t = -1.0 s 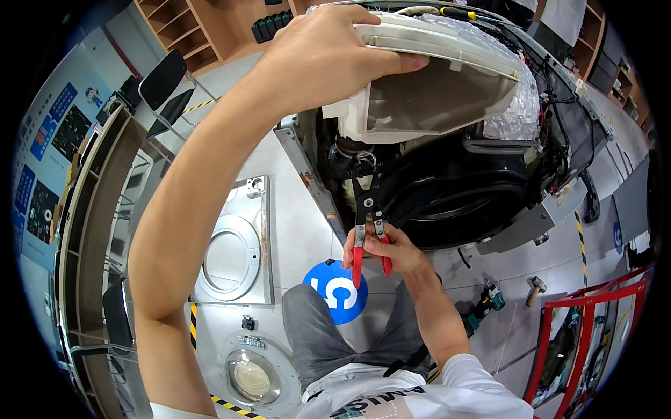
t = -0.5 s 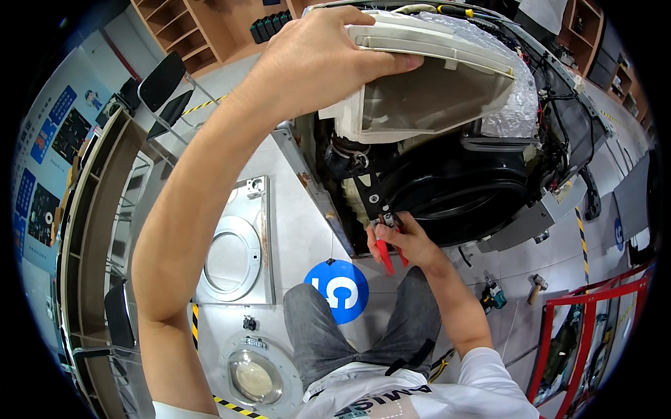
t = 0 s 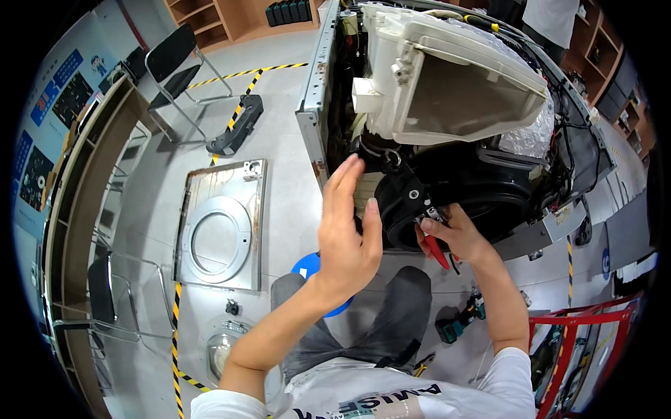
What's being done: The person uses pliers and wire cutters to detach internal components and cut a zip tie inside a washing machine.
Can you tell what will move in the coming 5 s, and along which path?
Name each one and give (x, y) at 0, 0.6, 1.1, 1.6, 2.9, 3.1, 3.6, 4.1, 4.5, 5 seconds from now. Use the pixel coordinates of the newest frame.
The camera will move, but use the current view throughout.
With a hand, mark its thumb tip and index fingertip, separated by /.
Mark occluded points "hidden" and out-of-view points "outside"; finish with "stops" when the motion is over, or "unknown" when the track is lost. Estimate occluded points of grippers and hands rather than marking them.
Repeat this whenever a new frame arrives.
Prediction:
red-handled hose clamp pliers: (425, 209) (410, 213) (418, 213) (411, 216) (377, 220) (365, 224) (362, 208) (401, 244) (534, 235) (576, 223)
white plastic detergent dispenser housing: (446, 79) (446, 79) (446, 79) (449, 78) (440, 95) (429, 74) (457, 46) (463, 51) (451, 59) (433, 59)
black rubber hose: (373, 155) (375, 149) (370, 154) (379, 147) (395, 162) (395, 162) (395, 162) (395, 162) hidden hidden
metal spring hose clamp: (390, 157) (387, 156) (389, 157) hidden (382, 173) (364, 184) (359, 157) (384, 153) hidden hidden
left hand: (369, 199)/(355, 157) (377, 170)/(365, 136) (378, 173)/(366, 128) (403, 144)/(389, 125) (399, 131)/(396, 116) (407, 97)/(399, 87) (407, 74)/(403, 75) (403, 77)/(405, 76) (399, 175)/(394, 141) (329, 112)/(360, 145)
right hand: (419, 222)/(422, 241) (403, 226)/(401, 241) (416, 227)/(413, 246) (411, 229)/(404, 249) (374, 232)/(374, 253) (365, 233)/(367, 252) (363, 227)/(356, 228) (396, 261)/(391, 246) (516, 250)/(503, 235) (570, 222)/(555, 235)

